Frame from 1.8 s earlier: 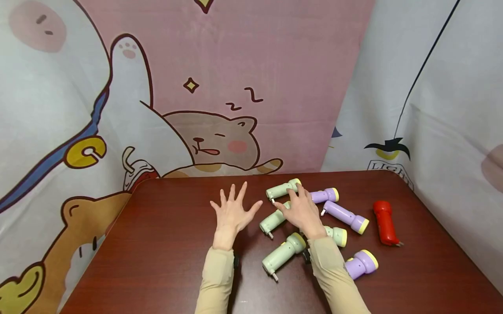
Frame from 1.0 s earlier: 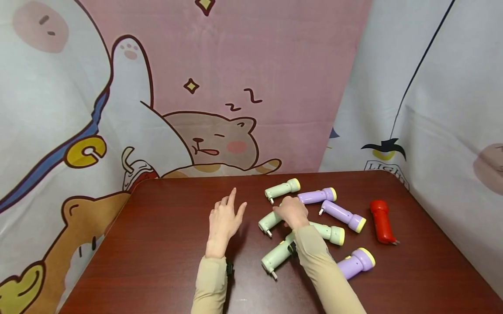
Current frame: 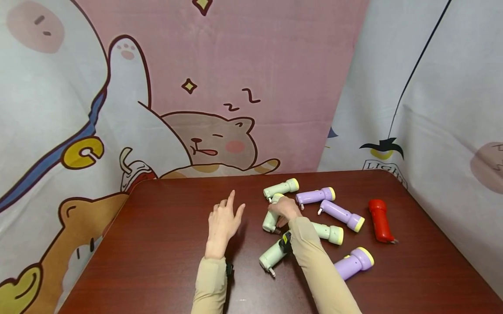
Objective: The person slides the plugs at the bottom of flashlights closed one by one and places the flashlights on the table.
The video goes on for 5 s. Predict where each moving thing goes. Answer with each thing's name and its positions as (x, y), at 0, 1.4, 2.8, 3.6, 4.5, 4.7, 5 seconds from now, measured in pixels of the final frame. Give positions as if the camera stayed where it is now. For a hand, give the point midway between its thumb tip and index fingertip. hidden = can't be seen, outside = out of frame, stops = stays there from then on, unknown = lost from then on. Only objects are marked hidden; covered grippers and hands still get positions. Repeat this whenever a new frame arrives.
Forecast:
pale green flashlight: (273, 213) (276, 193) (277, 185) stops
left hand: (241, 197) (271, 208) (275, 203) (272, 203) stops
right hand: (276, 213) (277, 194) (280, 185) stops

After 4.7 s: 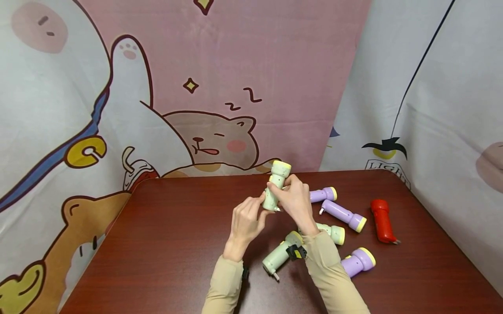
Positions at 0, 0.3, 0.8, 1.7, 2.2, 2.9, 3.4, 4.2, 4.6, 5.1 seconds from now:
pale green flashlight: (276, 186) (276, 186) (275, 186) (275, 186) (276, 186) (275, 186) (275, 186) (257, 186) (252, 196) (248, 198)
left hand: (272, 203) (271, 203) (271, 202) (269, 202) (268, 202) (268, 201) (266, 200) (248, 200) (236, 198) (235, 199)
right hand: (279, 186) (278, 186) (278, 187) (278, 187) (278, 188) (278, 187) (277, 187) (258, 188) (253, 195) (249, 198)

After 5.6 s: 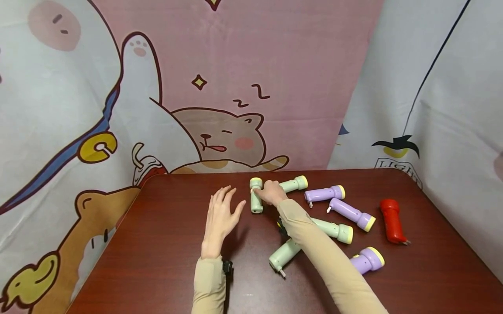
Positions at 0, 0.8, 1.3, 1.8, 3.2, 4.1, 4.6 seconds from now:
pale green flashlight: (288, 250) (288, 250) (288, 250) (286, 250) (287, 242) (280, 206) (281, 195)
left hand: (242, 196) (244, 196) (245, 197) (246, 198) (247, 198) (249, 196) (253, 197)
right hand: (261, 195) (277, 223) (291, 245) (289, 242) (289, 242) (283, 208) (282, 195)

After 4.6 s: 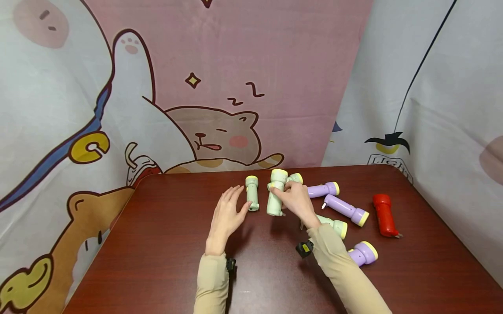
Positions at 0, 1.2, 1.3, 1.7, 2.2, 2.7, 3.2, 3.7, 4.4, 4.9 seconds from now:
left hand: (249, 195) (272, 202) stops

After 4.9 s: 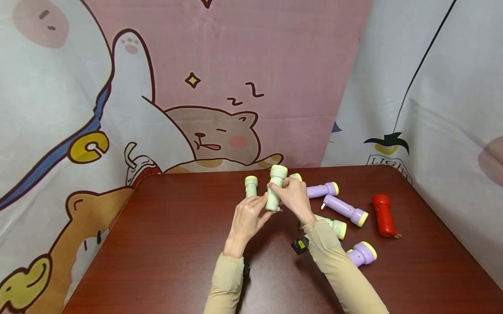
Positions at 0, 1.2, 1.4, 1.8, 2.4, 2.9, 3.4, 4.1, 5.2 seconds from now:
pale green flashlight: (275, 188) (277, 189) (277, 189) (277, 188) (277, 188) (276, 189) (270, 187) (263, 189) (266, 194)
left hand: (275, 205) (276, 205) (275, 205) (275, 204) (273, 204) (272, 204) (268, 202) (256, 199) (253, 197)
right hand: (276, 189) (279, 190) (279, 190) (279, 190) (278, 190) (278, 190) (271, 185) (263, 189) (267, 193)

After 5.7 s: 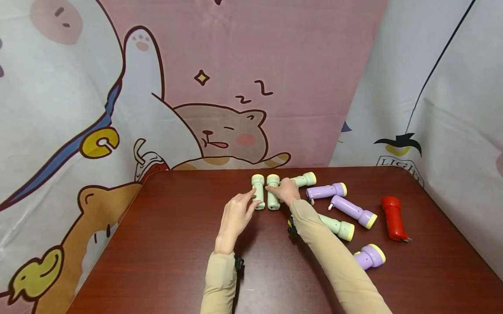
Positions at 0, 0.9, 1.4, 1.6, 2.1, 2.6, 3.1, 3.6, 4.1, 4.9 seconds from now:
pale green flashlight: (299, 181) (299, 181) (297, 182) (298, 181) (297, 180) (297, 179) (298, 177) (299, 173) (296, 173) (287, 181)
left hand: (261, 196) (262, 197) (262, 197) (263, 198) (264, 199) (265, 200) (266, 200) (268, 201) (270, 201) (277, 200)
right hand: (274, 192) (291, 181) (297, 180) (298, 178) (298, 177) (298, 179) (300, 177) (300, 175) (299, 175) (290, 183)

